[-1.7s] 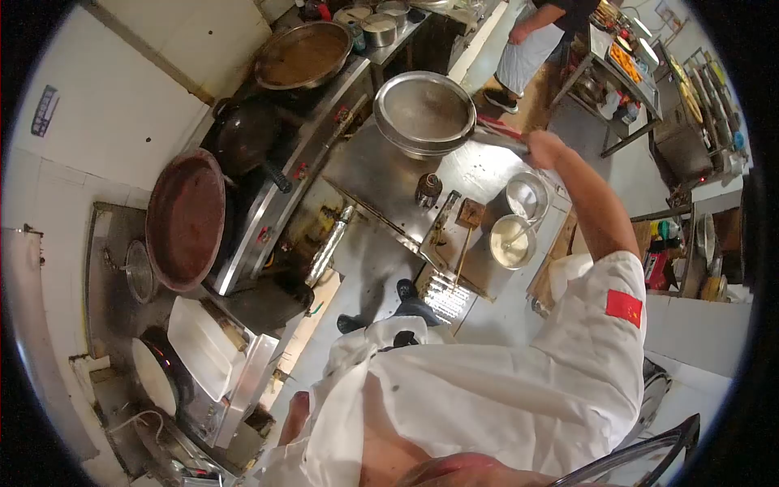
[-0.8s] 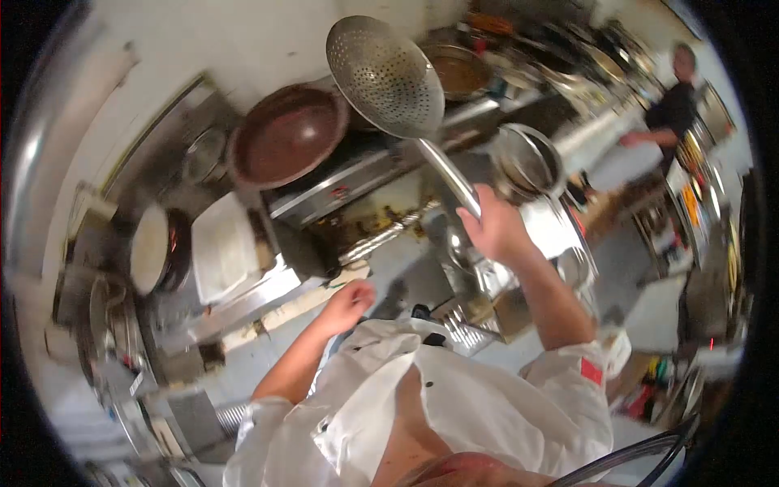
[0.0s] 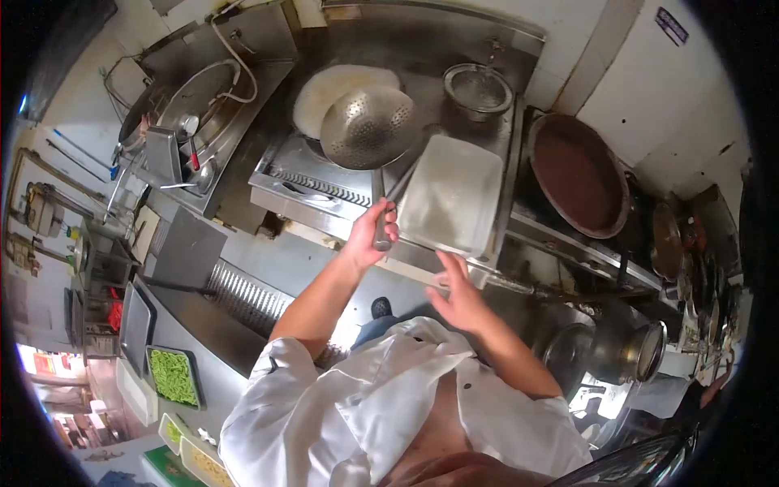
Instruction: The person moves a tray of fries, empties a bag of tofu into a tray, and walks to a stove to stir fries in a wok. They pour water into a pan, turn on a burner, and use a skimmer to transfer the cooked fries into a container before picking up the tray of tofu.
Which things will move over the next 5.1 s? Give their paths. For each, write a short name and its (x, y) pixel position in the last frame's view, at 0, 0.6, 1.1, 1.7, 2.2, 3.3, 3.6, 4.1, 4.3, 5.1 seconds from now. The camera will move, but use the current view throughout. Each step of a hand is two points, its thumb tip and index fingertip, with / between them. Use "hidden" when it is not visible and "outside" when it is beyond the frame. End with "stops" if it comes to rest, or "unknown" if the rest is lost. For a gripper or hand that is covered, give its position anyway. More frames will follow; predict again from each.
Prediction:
large perforated steel skimmer: (370, 136) (302, 69) (309, 89) (323, 85) (309, 83) (312, 82) (373, 99) (425, 155) (406, 107) (308, 91)
long-handled steel ladle: (403, 180) (403, 180) (403, 180) (403, 180) (403, 180) (440, 129) (496, 178) (503, 206) (490, 188) (389, 120)
left hand: (382, 199)/(391, 206) (288, 130)/(285, 128) (295, 131)/(293, 134) (295, 123)/(296, 126) (272, 133)/(275, 132) (275, 137)/(281, 136) (318, 160)/(325, 160) (369, 232)/(369, 222) (356, 196)/(354, 185) (282, 131)/(282, 131)
right hand: (433, 293)/(442, 255) (456, 285)/(459, 280) (421, 343)/(421, 347) (395, 336)/(397, 337) (364, 217)/(382, 205) (391, 203)/(411, 194) (453, 262)/(472, 254) (470, 302)/(485, 290) (457, 284)/(476, 271) (359, 192)/(377, 186)

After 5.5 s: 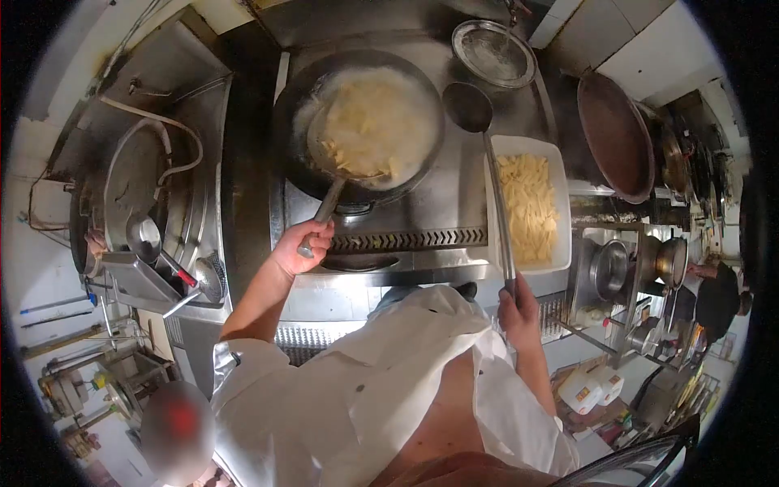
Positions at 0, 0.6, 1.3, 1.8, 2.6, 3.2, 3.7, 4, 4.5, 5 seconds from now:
large perforated steel skimmer: (352, 144) (344, 137) (491, 194) (481, 157) (349, 150) (376, 139) (384, 156) (485, 179) (485, 151) (285, 142)
long-handled steel ladle: (492, 161) (500, 167) (584, 204) (589, 208) (534, 174) (522, 175) (549, 181) (584, 190) (581, 124) (524, 82)
left hand: (321, 225)/(326, 226) (325, 247)/(334, 240) (466, 309)/(463, 299) (460, 285)/(452, 276) (324, 229)/(322, 232) (334, 227)/(342, 225) (361, 256)/(367, 253) (454, 297)/(451, 289) (473, 284)/(467, 270) (325, 263)/(317, 252)
right hand: (504, 294)/(510, 270) (513, 301)/(518, 276) (582, 312)/(587, 289) (577, 315)/(583, 294) (531, 303)/(538, 281) (523, 304)/(531, 281) (548, 301)/(552, 279) (581, 297)/(586, 274) (593, 206)/(601, 187) (545, 111)/(547, 116)

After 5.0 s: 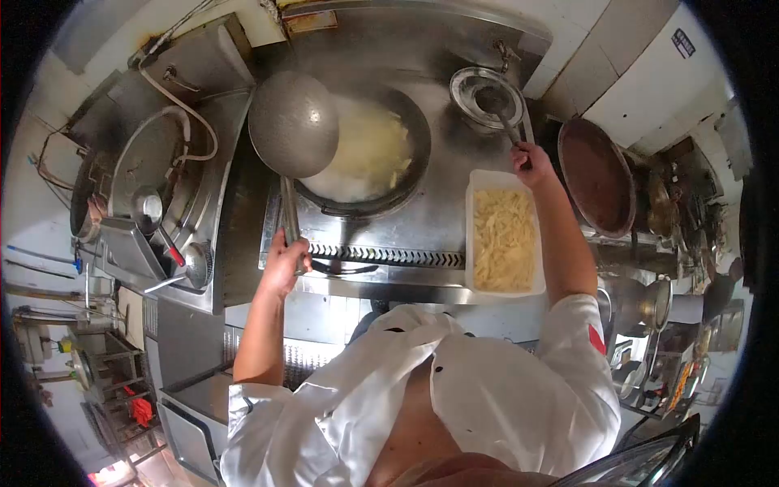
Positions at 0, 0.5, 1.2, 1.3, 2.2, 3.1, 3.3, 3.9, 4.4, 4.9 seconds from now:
large perforated steel skimmer: (292, 136) (277, 131) (285, 132) (293, 130) (349, 129) (407, 165) (493, 206) (354, 129) (330, 153) (369, 142)
long-handled steel ladle: (504, 119) (485, 101) (417, 149) (422, 151) (474, 174) (534, 218) (562, 244) (541, 248) (506, 220) (512, 235)
left hand: (305, 244)/(300, 235) (280, 222)/(276, 212) (282, 217)/(272, 206) (291, 214)/(286, 207) (327, 195)/(332, 196) (380, 253)/(378, 253) (451, 305)/(445, 292) (336, 230)/(326, 217) (312, 211)/(309, 215) (336, 190)/(339, 195)
right hand: (519, 143)/(520, 147) (542, 138)/(518, 138) (464, 253)/(469, 226) (467, 262)/(474, 235) (476, 293)/(486, 270) (526, 331)/(532, 306) (547, 346)/(553, 323) (524, 348)/(532, 328) (487, 333)/(498, 314) (485, 340)/(493, 322)

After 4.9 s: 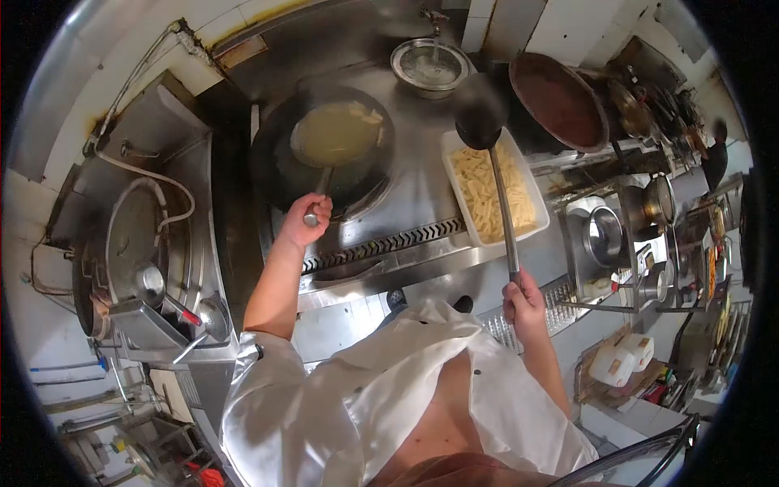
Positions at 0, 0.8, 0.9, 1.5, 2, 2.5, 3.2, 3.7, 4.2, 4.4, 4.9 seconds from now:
large perforated steel skimmer: (335, 140) (278, 148) (286, 154) (330, 151) (317, 141) (338, 142) (469, 153) (287, 119) (306, 154) (327, 149) (297, 141)
long-handled steel ladle: (499, 177) (503, 178) (499, 174) (506, 180) (507, 180) (524, 181) (529, 182) (513, 170) (469, 167) (465, 172) (468, 175)
left hand: (319, 196)/(323, 200) (282, 214)/(278, 217) (285, 221)/(282, 224) (315, 196)/(316, 203) (309, 192)/(309, 199) (319, 196)/(325, 200) (450, 260)/(441, 249) (301, 216)/(292, 209) (307, 210)/(307, 214) (319, 204)/(324, 206) (291, 207)/(292, 211)
right hand: (511, 285)/(513, 266) (516, 285)/(515, 268) (515, 284)/(513, 266) (515, 293)/(517, 271) (519, 288)/(517, 273) (532, 290)/(534, 269) (542, 285)/(545, 262) (528, 280)/(533, 257) (497, 277)/(502, 254) (491, 284)/(493, 259) (491, 283)/(492, 262)

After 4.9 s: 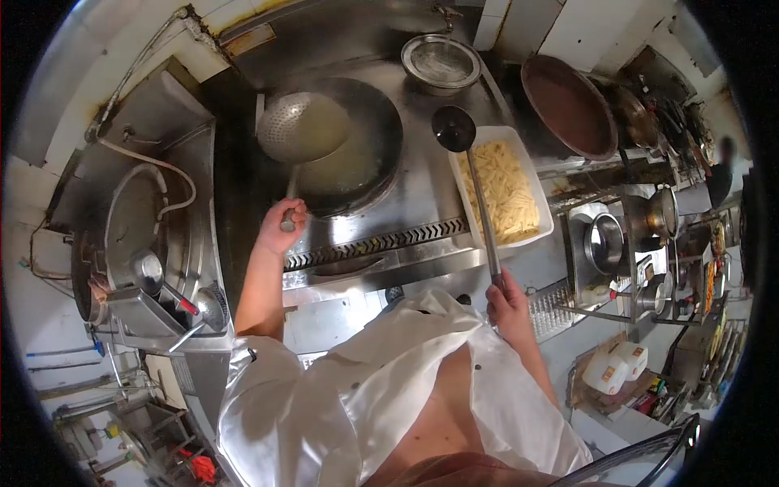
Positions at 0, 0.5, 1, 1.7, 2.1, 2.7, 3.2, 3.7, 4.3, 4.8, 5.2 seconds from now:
large perforated steel skimmer: (302, 134) (271, 148) (344, 150) (294, 153) (329, 160) (273, 164) (282, 172) (408, 69) (456, 70) (454, 64) (454, 64)
long-handled steel ladle: (476, 178) (459, 177) (480, 183) (512, 185) (549, 191) (563, 201) (549, 182) (573, 180) (673, 255) (694, 298) (700, 291)
left hand: (293, 201)/(295, 205) (281, 224)/(275, 224) (320, 212)/(329, 216) (318, 223)/(319, 229) (340, 209)/(342, 216) (327, 255)/(315, 253) (337, 274)/(327, 271) (431, 119)/(430, 123) (503, 118)/(495, 125) (634, 249)/(632, 245) (671, 271)/(661, 270)
right hand: (492, 289)/(494, 267) (488, 285)/(488, 263) (496, 288)/(498, 267) (533, 285)/(531, 266) (561, 289)/(559, 267) (573, 294)/(572, 273) (565, 277)/(564, 257) (574, 280)/(577, 261) (645, 307)/(647, 301) (675, 322)/(676, 323) (690, 324)/(688, 324)

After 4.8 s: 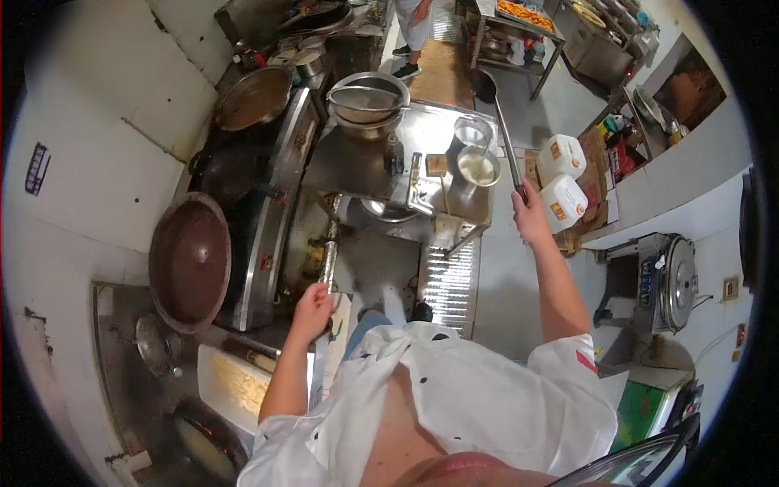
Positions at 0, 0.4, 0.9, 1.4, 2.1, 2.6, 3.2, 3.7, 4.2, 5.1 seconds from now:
long-handled steel ladle: (503, 124) (494, 113) (519, 77) (527, 86) (221, 262) (200, 476) (168, 466) (180, 478) stops
fine mesh strainer with wire handle: (371, 99) (371, 99) (368, 104) (376, 97) (171, 320) outside (207, 465) (189, 471) (193, 469) (186, 477)
left hand: (331, 296)/(329, 288) (433, 160)/(431, 167) (427, 124)/(432, 128) (425, 134)/(423, 135) (255, 405)/(261, 398) outside outside outside outside outside
right hand: (515, 194)/(522, 182) (530, 195)/(532, 183) (546, 179)/(545, 168) (572, 187)/(561, 171) (416, 333)/(394, 308) (281, 483)/(265, 474) (228, 480)/(217, 469) outside outside outside

